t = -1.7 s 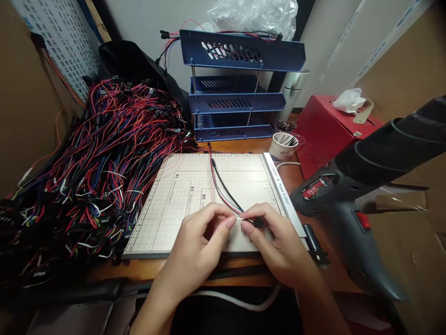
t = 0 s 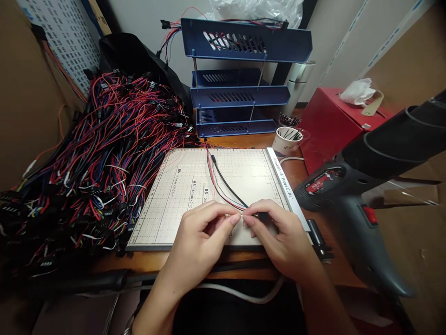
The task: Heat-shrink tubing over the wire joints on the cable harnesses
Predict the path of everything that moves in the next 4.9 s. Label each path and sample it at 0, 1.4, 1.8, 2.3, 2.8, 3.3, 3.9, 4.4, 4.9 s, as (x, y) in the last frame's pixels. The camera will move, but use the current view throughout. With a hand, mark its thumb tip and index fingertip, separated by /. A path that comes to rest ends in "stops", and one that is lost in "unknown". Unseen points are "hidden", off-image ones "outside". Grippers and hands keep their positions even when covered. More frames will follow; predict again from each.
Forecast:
red, black and white cable harness: (226, 195) (227, 193) (226, 193) (226, 194) (224, 194) (225, 194) (225, 194) (223, 212) (210, 208)
left hand: (236, 216)/(243, 218) (234, 215)/(239, 220) (233, 215)/(239, 221) (232, 217)/(239, 221) (230, 216)/(237, 221) (232, 217)/(240, 222) (232, 219)/(239, 220) (244, 231)/(251, 205) (236, 208)/(251, 212)
right hand: (246, 216)/(243, 219) (247, 213)/(243, 219) (246, 214)/(241, 220) (244, 216)/(240, 220) (242, 215)/(239, 217) (244, 216)/(239, 221) (245, 215)/(241, 220) (268, 214)/(267, 230) (265, 197)/(261, 205)

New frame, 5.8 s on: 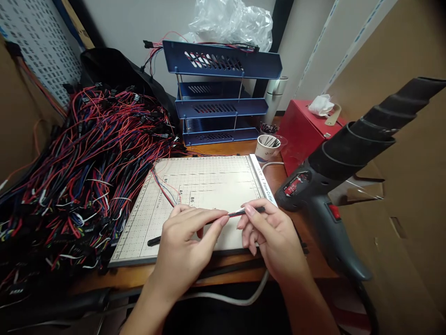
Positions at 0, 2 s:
red, black and white cable harness: (195, 214) (186, 218)
left hand: (225, 218)/(230, 218) (217, 217)/(219, 220)

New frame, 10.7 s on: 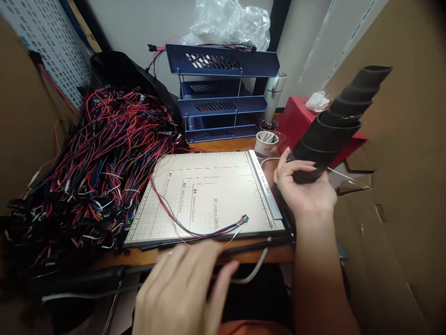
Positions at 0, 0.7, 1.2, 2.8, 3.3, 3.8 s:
red, black and white cable harness: (190, 232) (181, 234) (181, 219) (219, 189) (176, 194) (55, 107)
black heat gun with stepped nozzle: (321, 160) (312, 164) (305, 159) stops
left hand: (224, 260)/(221, 244) (208, 245)/(220, 239) (211, 216)/(221, 223) (161, 213)/(181, 224) (193, 145)/(204, 143) (62, 122)/(71, 131)
right hand: (322, 166)/(288, 156) (317, 168)/(286, 157) (234, 201)/(225, 191) (254, 185)/(254, 186) (205, 241)/(181, 248) (197, 221)/(190, 210)

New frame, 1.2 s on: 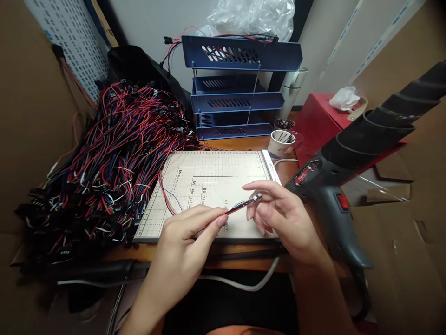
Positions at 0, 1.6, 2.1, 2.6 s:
red, black and white cable harness: (192, 219) (234, 190) (190, 194) (72, 98)
left hand: (223, 218)/(234, 226) (171, 212)/(191, 224) (210, 140)/(221, 139) (78, 113)/(86, 122)
right hand: (250, 204)/(238, 192) (274, 188)/(275, 189) (219, 247)/(195, 255) (209, 223)/(203, 211)

